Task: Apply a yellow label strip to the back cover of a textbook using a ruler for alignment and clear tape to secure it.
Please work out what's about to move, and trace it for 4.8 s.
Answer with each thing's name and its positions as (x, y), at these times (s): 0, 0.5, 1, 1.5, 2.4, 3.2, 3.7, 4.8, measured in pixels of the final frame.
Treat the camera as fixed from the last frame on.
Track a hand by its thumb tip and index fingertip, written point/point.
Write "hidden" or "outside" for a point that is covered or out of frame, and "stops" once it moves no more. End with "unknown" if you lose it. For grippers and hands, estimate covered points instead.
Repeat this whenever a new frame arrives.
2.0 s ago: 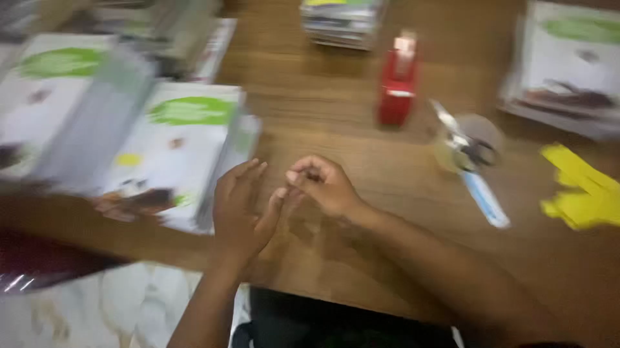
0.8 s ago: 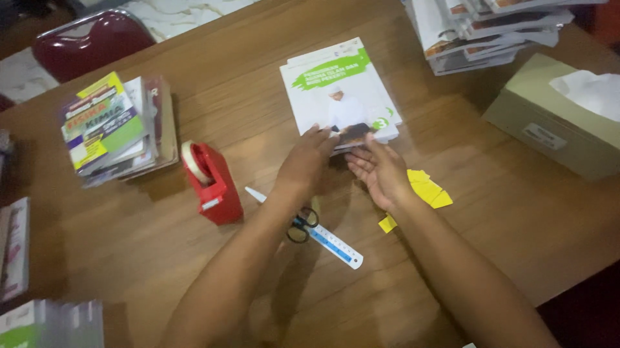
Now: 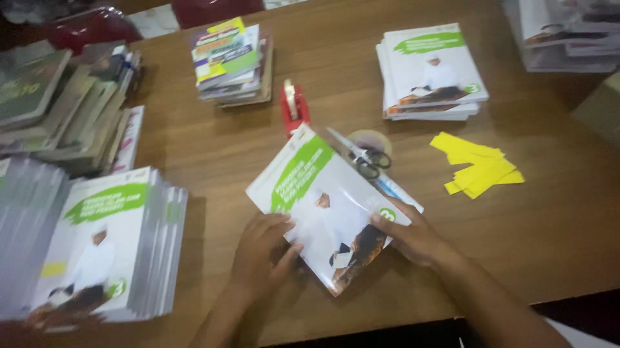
white and green textbook: (327, 208) (302, 234) (314, 200) (312, 198) (322, 205) (323, 201) (323, 201) (291, 192)
blue and white ruler: (395, 191) (382, 184) (376, 178) (391, 174) (401, 185) (401, 185) (401, 185) (387, 175)
yellow label strip: hidden hidden hidden hidden hidden (456, 162) (449, 173) (328, 217)
left hand: (300, 245)/(294, 227) (311, 275)/(304, 250) (333, 234)/(318, 206) (335, 229)/(322, 192) (350, 227)/(333, 194) (433, 161)/(435, 153) (426, 169)/(430, 162) (323, 220)/(323, 193)
right hand: (375, 216)/(368, 200) (378, 192)/(384, 183) (373, 197)/(383, 179) (396, 188)/(402, 185) (487, 172)/(488, 166) (472, 172)/(474, 168) (468, 173)/(467, 172) (382, 176)/(396, 165)

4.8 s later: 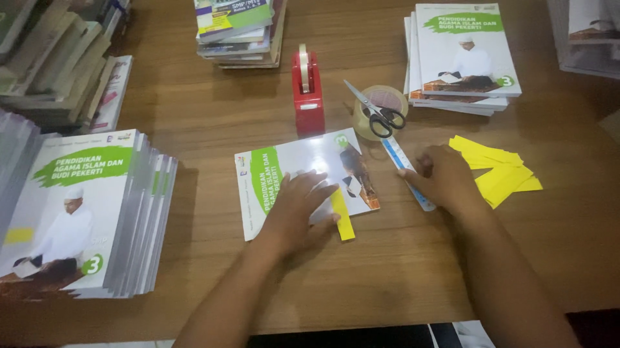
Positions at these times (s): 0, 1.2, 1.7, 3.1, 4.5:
blue and white ruler: (407, 172) (412, 171) (416, 185) (374, 205) (373, 208)
yellow label strip: (341, 213) (335, 210) (335, 209) (324, 209) (326, 210)
left hand: (336, 216)/(338, 186) (325, 214)/(329, 190) (327, 216)/(330, 194) (342, 227)/(338, 192) (324, 226)/(326, 200)
right hand: (403, 173)/(419, 162) (416, 183)/(424, 175) (410, 188)/(422, 180) (380, 213)/(380, 187) (381, 215)/(378, 195)

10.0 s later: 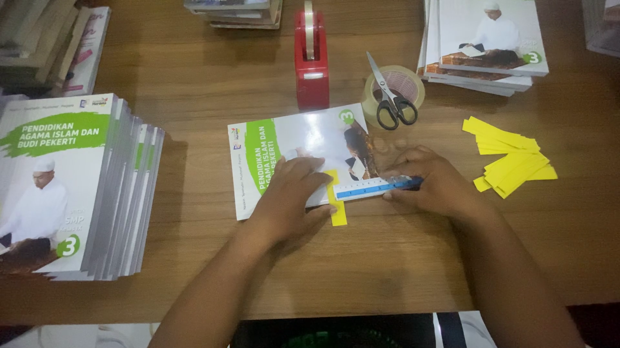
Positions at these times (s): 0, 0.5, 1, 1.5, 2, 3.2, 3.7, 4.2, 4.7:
blue and white ruler: (378, 186) (376, 185) (377, 186) (377, 185) (378, 186) (375, 187) (376, 186) (391, 161) (368, 191)
right hand: (384, 195)/(381, 178) (386, 196)/(381, 176) (387, 195)/(382, 177) (384, 195)/(382, 178) (384, 194)/(379, 178) (384, 195)/(380, 177) (386, 195)/(384, 177) (395, 178)/(403, 157) (328, 90)/(336, 91)

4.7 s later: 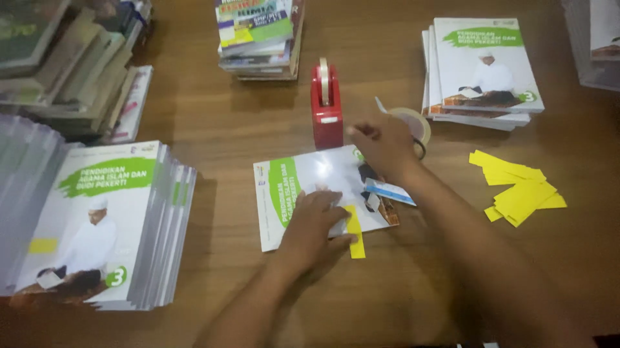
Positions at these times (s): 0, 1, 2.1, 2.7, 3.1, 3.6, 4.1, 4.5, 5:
small piece of clear tape: hidden hidden (330, 128) (360, 182) (378, 192) (364, 212) (361, 215) stops
right hand: (346, 133)/(352, 134) (328, 122)/(337, 106) (335, 132)/(347, 123) (366, 175)/(365, 169) (385, 186)/(383, 178) (371, 219)/(362, 208) (368, 230)/(361, 209) stops

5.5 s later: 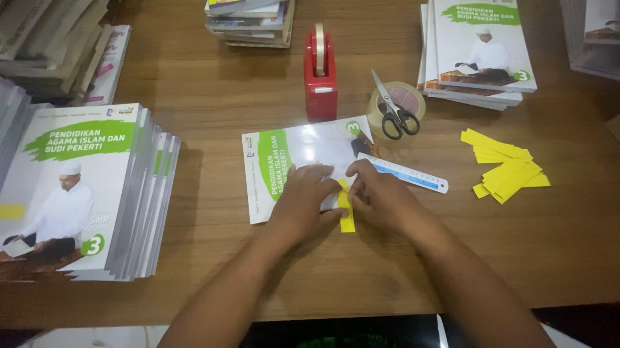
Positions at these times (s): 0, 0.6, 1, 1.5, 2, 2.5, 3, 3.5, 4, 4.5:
black-handled scissors: (392, 108) (392, 108) (392, 108) (392, 108) (392, 108) (392, 108) (409, 108) (465, 78) (392, 123) (392, 127)
wide roll of clear tape: (396, 107) (396, 107) (396, 107) (396, 107) (396, 107) (396, 107) (396, 107) (396, 105) (314, 154) (327, 203)
left hand: (343, 212)/(339, 191) (342, 212)/(339, 189) (344, 211)/(338, 187) (342, 212)/(340, 185) (322, 186)/(325, 163) (339, 201)/(344, 178) (348, 190)/(344, 162) (409, 121)/(403, 102) (277, 160)/(285, 139) (294, 176)/(325, 173)
right hand: (352, 202)/(350, 179) (355, 196)/(350, 173) (351, 190)/(356, 169) (351, 195)/(359, 177) (419, 133)/(423, 136) (407, 129)/(431, 117) (411, 125)/(425, 110) (454, 109)/(481, 91) (393, 152)/(402, 128) (363, 237)/(352, 205)

